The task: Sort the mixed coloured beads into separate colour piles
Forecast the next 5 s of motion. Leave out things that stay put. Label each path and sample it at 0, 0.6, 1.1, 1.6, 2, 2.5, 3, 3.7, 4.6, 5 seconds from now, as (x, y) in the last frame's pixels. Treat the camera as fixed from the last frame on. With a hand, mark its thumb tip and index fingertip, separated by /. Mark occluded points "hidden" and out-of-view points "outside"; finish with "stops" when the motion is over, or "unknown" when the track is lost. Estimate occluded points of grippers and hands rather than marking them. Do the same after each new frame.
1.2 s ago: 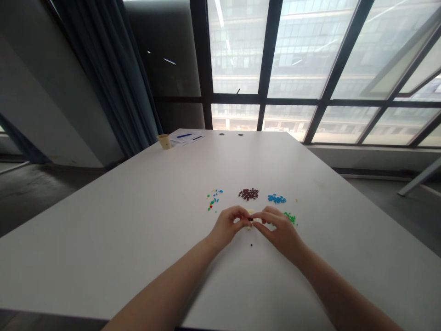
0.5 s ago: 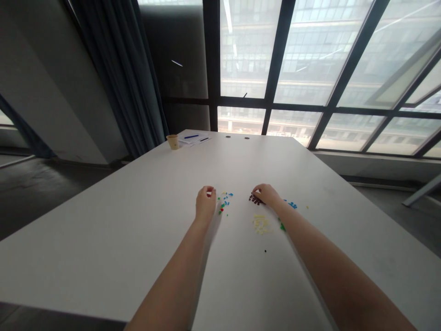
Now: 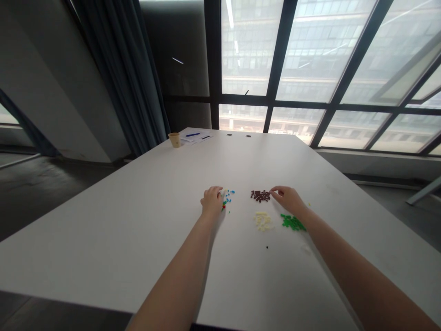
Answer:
pale yellow bead: hidden hidden hidden hidden (223, 191) (254, 207) (263, 218) (265, 228) hidden hidden
left hand: (219, 193)/(223, 189) (225, 194)/(227, 186) (223, 192)/(223, 194) (224, 194)/(224, 196) (226, 195)/(227, 196) (255, 207)/(253, 206) (266, 223)/(262, 220) (224, 189)/(223, 189) (221, 199)/(221, 200) (239, 197)/(242, 197)
right hand: (272, 192)/(270, 193) (298, 201)/(297, 204) (301, 201)/(298, 204) (298, 203)/(295, 206) (297, 204)/(295, 207) (299, 203)/(295, 206) (266, 226)/(260, 221) (269, 230)/(264, 229) (286, 210)/(281, 210) (286, 211)/(281, 211)

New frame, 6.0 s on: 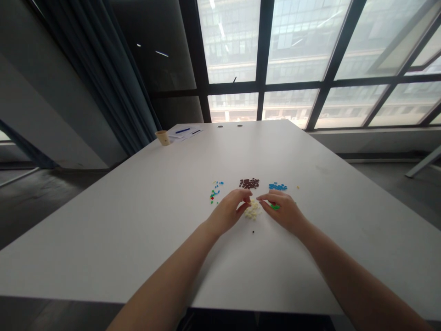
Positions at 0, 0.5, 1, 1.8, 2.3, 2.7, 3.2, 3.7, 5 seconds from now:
pale yellow bead: (251, 199) (251, 204) (259, 216) hidden hidden hidden hidden hidden hidden
pale yellow bead: hidden hidden hidden hidden (213, 183) (229, 186) (244, 196) (250, 205) hidden
left hand: (248, 204)/(251, 196) (249, 207)/(254, 198) (208, 186)/(213, 184) (207, 187)/(211, 189) (214, 181)/(214, 185) (227, 182)/(226, 186) (246, 195)/(243, 200) (255, 205)/(251, 213) (211, 186)/(212, 179)
right hand: (262, 202)/(257, 202) (253, 206)/(252, 208) (261, 215)/(261, 218) (270, 199)/(274, 204) (271, 199)/(275, 204) (270, 200)/(273, 205) (259, 203)/(255, 201) (254, 208)/(252, 210) (268, 202)/(264, 201)

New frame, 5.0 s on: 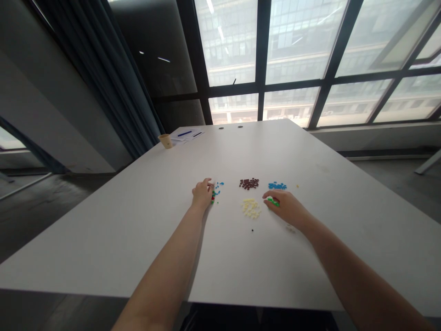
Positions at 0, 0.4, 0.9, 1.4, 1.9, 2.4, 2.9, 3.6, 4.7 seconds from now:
pale yellow bead: hidden hidden (213, 185) (238, 193) (246, 201) (259, 215) hidden hidden hidden
blue bead: hidden hidden hidden hidden hidden hidden (215, 185) (235, 187) (277, 187)
left hand: (212, 186)/(212, 180) (209, 187)/(211, 187) (214, 184)/(215, 185) (239, 194)/(239, 195) (246, 202)/(248, 205) (222, 187)/(226, 183) (214, 188)/(219, 182) (236, 190)/(232, 183) (240, 190)/(238, 187)
right hand: (266, 201)/(263, 200) (267, 201)/(264, 202) (267, 201)/(264, 203) (265, 202)/(264, 205) (255, 206)/(253, 202) (261, 215)/(261, 218) (262, 205)/(265, 210) (264, 196)/(263, 200) (278, 188)/(276, 189)

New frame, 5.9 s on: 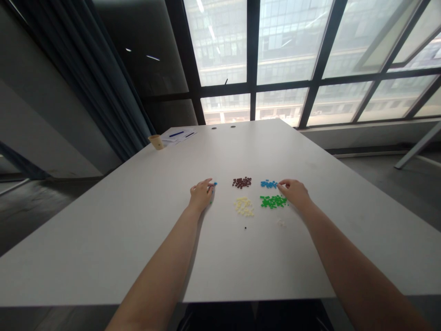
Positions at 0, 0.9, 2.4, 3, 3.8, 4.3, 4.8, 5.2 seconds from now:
blue bead: hidden hidden hidden (216, 185) (238, 192) (242, 195) (246, 201) (246, 202)
left hand: (212, 188)/(214, 180) (226, 184)/(226, 186) (213, 182)/(216, 181) (214, 191)/(219, 184) (238, 193)/(238, 190) (242, 196)/(244, 193) (247, 201)/(248, 198) (248, 200)/(247, 197)
right hand: (279, 185)/(278, 186) (268, 188)/(266, 189) (286, 178)/(285, 178) (281, 179)/(280, 180) (279, 180)/(278, 182) (272, 181)/(268, 180) (247, 204)/(243, 201) (247, 204)/(245, 202)

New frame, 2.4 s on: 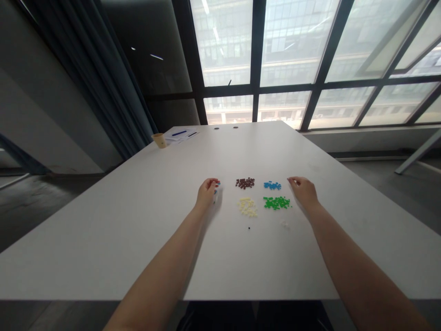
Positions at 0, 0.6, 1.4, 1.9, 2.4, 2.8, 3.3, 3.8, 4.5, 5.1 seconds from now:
blue bead: hidden (219, 185) (241, 192) (245, 195) (249, 202) (249, 203) (282, 190) hidden hidden hidden
left hand: (216, 182)/(219, 181) (217, 190)/(221, 184) (242, 193)/(241, 190) (245, 196)/(247, 193) (251, 202)/(251, 199) (251, 201)/(250, 197) (234, 190)/(235, 188) (202, 183)/(207, 178) (209, 189)/(213, 192) (208, 190)/(212, 188)
right hand: (289, 180)/(288, 180) (283, 181)/(283, 182) (282, 181)/(281, 183) (275, 182)/(271, 181) (250, 204)/(246, 202) (249, 204)/(248, 202) (283, 189)/(283, 187) (284, 188)/(282, 188) unknown

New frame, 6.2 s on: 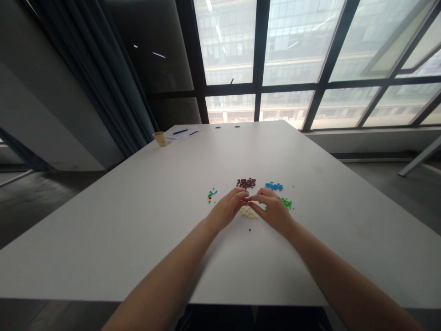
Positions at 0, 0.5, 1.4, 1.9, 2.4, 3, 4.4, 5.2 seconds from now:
blue bead: (247, 200) (241, 213) (233, 233) (247, 225) (253, 209) (250, 205) hidden hidden
left hand: (245, 204)/(250, 197) (246, 203)/(251, 196) (228, 239)/(233, 234) (244, 226)/(247, 227) (252, 211)/(253, 203) (251, 205)/(244, 197) (212, 195)/(210, 196) (212, 196)/(212, 197)
right hand: (250, 204)/(247, 203) (252, 200)/(250, 203) (261, 201)/(258, 202) (261, 200)/(258, 202) (260, 201)/(257, 203) (252, 208)/(248, 206) (288, 184)/(285, 184) (286, 185)/(284, 185)

